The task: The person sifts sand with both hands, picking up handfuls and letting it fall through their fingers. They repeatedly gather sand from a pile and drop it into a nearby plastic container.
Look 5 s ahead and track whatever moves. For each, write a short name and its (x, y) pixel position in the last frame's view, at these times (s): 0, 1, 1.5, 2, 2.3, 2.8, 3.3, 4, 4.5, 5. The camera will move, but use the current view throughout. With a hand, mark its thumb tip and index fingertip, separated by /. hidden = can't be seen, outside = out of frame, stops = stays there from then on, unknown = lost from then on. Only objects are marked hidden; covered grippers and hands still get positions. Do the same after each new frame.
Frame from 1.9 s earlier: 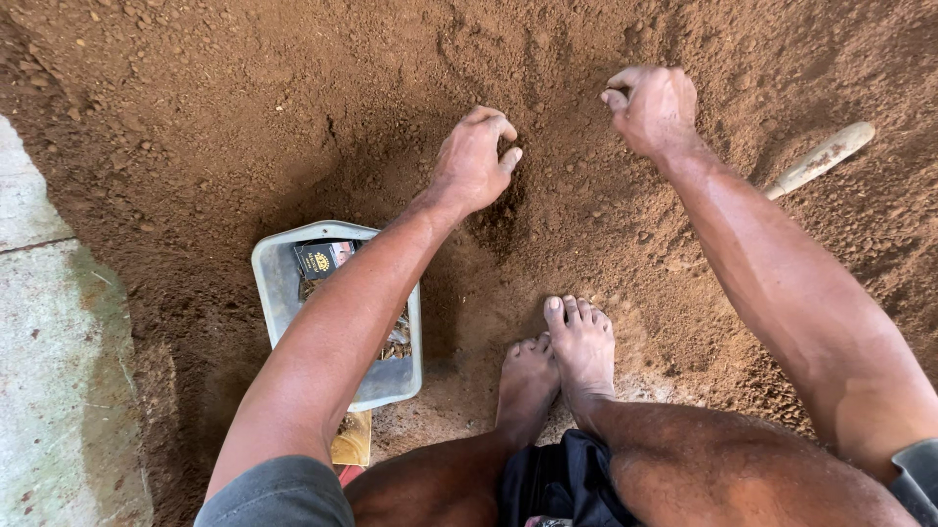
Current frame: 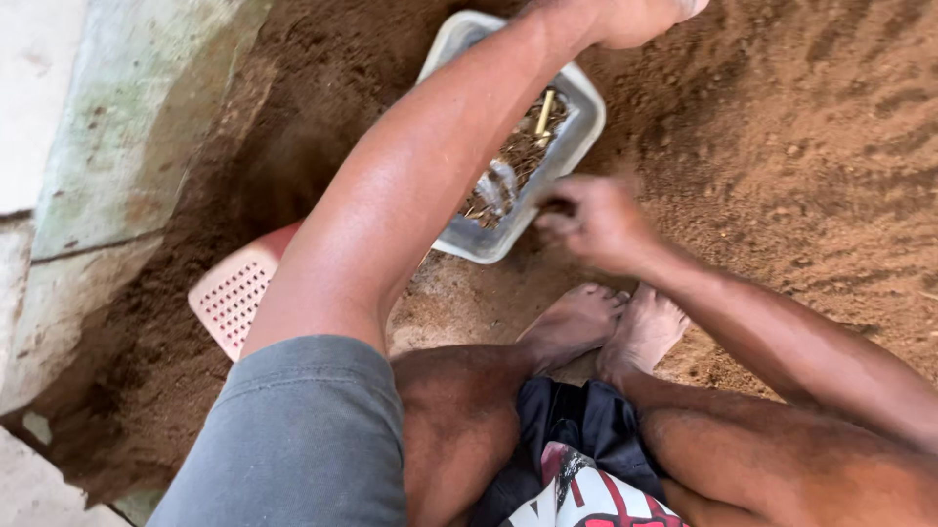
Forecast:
left hand: outside/(669, 13) (672, 64)/(681, 57) (528, 150)/(558, 153) (664, 100)/(638, 48) (728, 86)/(693, 43) (744, 195)/(768, 146) (665, 124)/(683, 100) (651, 128)/(673, 119) (684, 145)/(694, 133) (681, 146)/(689, 134)
right hand: (542, 222)/(533, 210) (802, 121)/(800, 109) outside outside outside (793, 186)/(777, 130) outside (821, 194)/(816, 190) (810, 188)/(802, 175) (835, 168)/(815, 154)

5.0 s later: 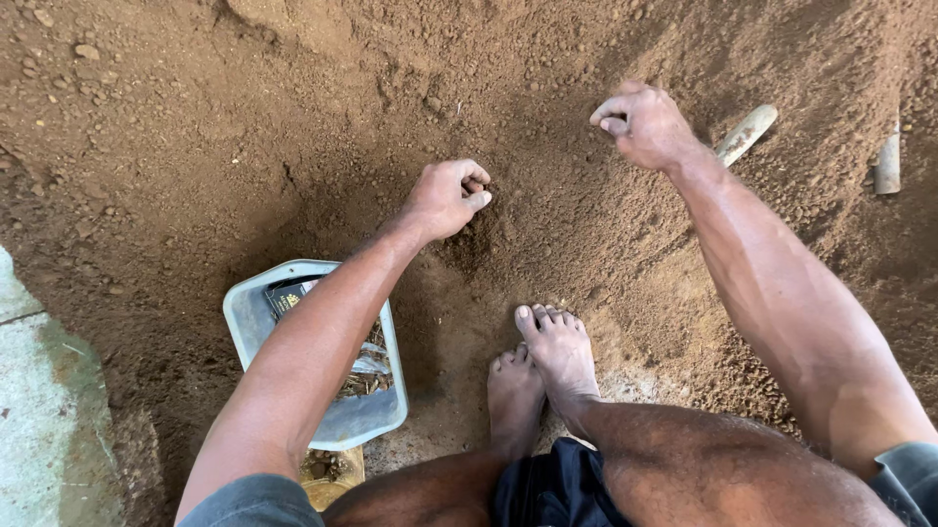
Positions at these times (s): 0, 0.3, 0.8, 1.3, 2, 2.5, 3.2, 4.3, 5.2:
left hand: (486, 199)/(487, 184) (487, 200)/(486, 183) (465, 193)/(463, 180) (454, 197)/(452, 185) (451, 197)/(449, 185) (451, 198)/(450, 186) (449, 199)/(450, 187) (437, 198)/(443, 187) (349, 125)/(347, 111)
right hand: (617, 128)/(595, 127) (605, 124)/(604, 131) (504, 104)/(500, 105) (498, 106)/(491, 105) (486, 116)/(486, 116) (484, 113)/(481, 102) (496, 70)/(494, 56) (474, 63)/(473, 55) (419, 319)/(399, 285)

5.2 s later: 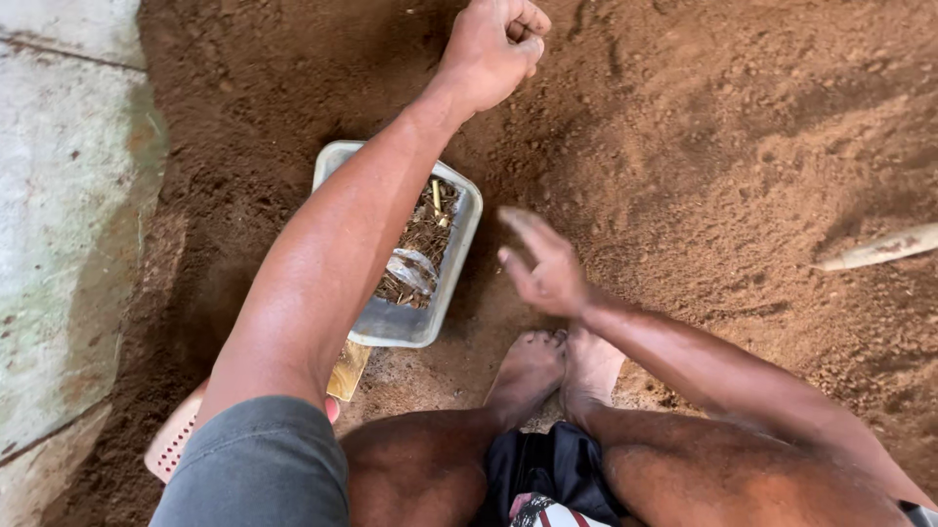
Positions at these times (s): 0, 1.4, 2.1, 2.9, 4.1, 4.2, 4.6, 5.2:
small trowel with pale handle: (874, 252) (837, 394) (708, 403) stops
left hand: (538, 39)/(542, 26) (656, 201)/(657, 185) (691, 220)/(692, 211) (674, 217)/(676, 209) (554, 138)/(554, 124) (561, 146)/(564, 130) (644, 180)/(667, 160) (663, 196)/(650, 191)
right hand: (506, 250)/(503, 211) (843, 428)/(860, 420) (828, 246)/(823, 240) (866, 337)/(860, 327) (538, 336)/(539, 282) (564, 315)/(567, 264) (761, 239)/(788, 216) (578, 355)/(583, 330)

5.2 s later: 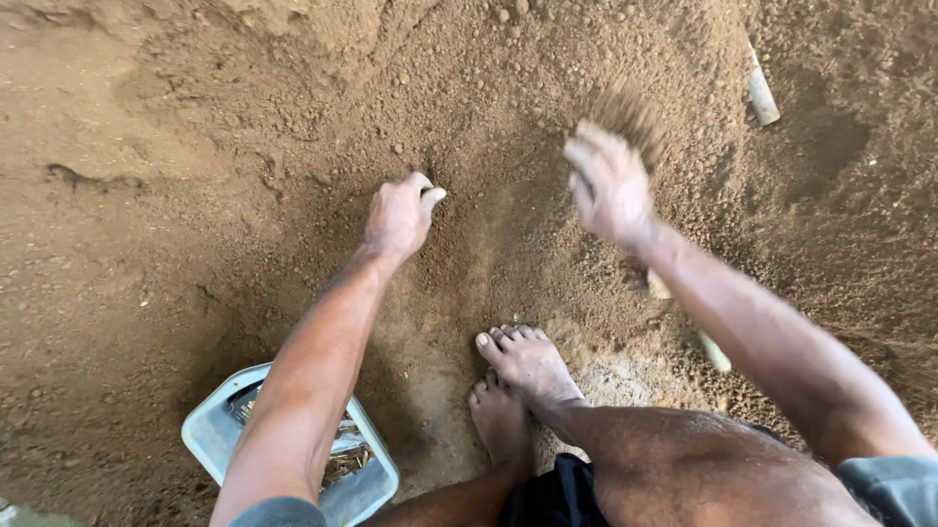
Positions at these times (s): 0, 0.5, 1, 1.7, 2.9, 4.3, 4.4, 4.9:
left hand: (439, 195)/(431, 197) (445, 205)/(442, 199) (457, 188)/(454, 181) (464, 183)/(464, 179) (471, 161)/(485, 152) (503, 169)/(505, 160) stops
right hand: (500, 359)/(486, 337) (504, 358)/(486, 333) (498, 354)/(481, 329) (502, 354)/(479, 327) (549, 139)/(547, 140) (647, 115)/(644, 115) (658, 89)/(652, 93) (652, 30)/(650, 31)

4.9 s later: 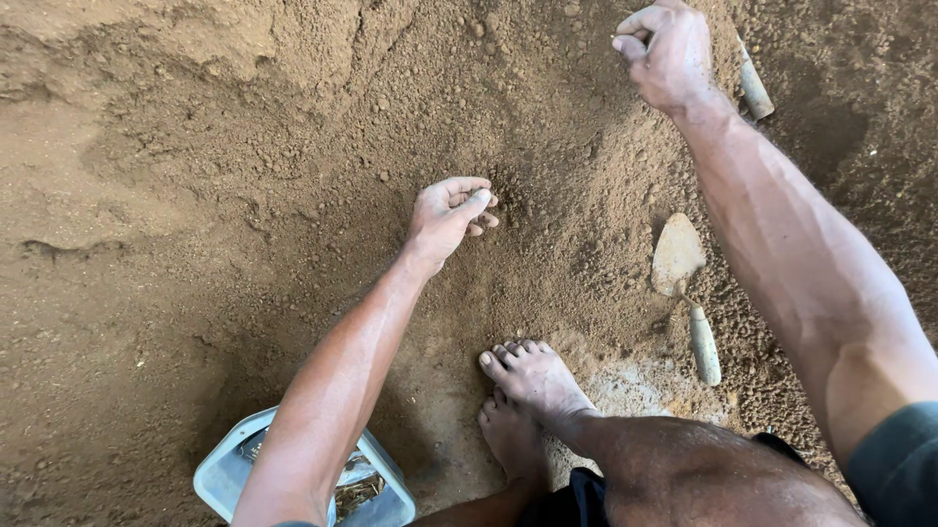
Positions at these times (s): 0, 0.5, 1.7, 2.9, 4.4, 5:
left hand: (484, 194)/(486, 183) (442, 191)/(479, 218) (346, 277)/(310, 262) (419, 178)/(416, 164) (171, 235)/(220, 231) (238, 207)/(268, 209)
right hand: (625, 36)/(623, 37) (477, 222)/(475, 226) (476, 272)/(460, 225) outside (337, 422)/(327, 401) outside

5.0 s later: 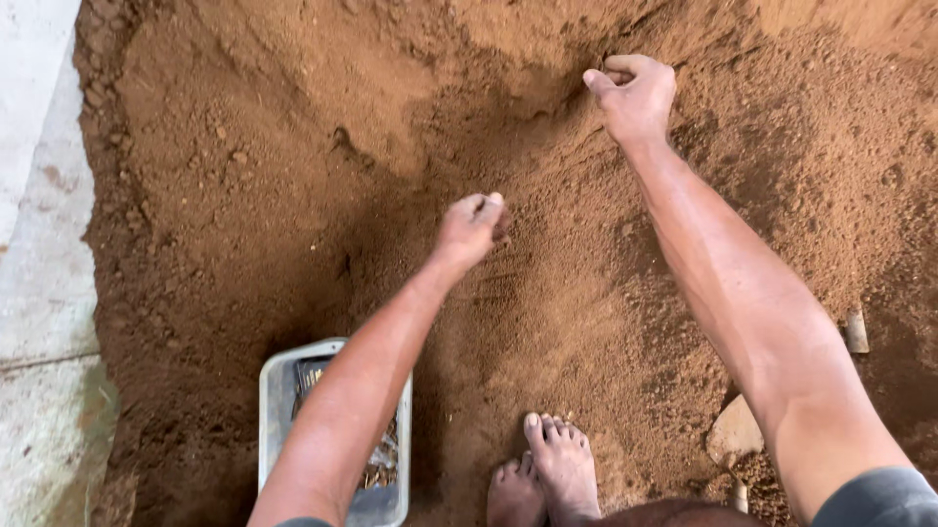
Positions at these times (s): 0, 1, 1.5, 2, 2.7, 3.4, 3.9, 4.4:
left hand: (497, 202)/(505, 217) (543, 192)/(551, 205) (542, 183)/(553, 195) (529, 194)/(538, 201) (532, 220)/(547, 243) (531, 211)/(552, 232) (476, 135)/(504, 155) (447, 132)/(482, 150)
right hand: (594, 74)/(605, 62) (622, 64)/(621, 53) (626, 73)/(623, 67) (604, 158)/(601, 158) (605, 177)/(591, 173) (594, 192)/(586, 192) (544, 8)/(535, 14) outside

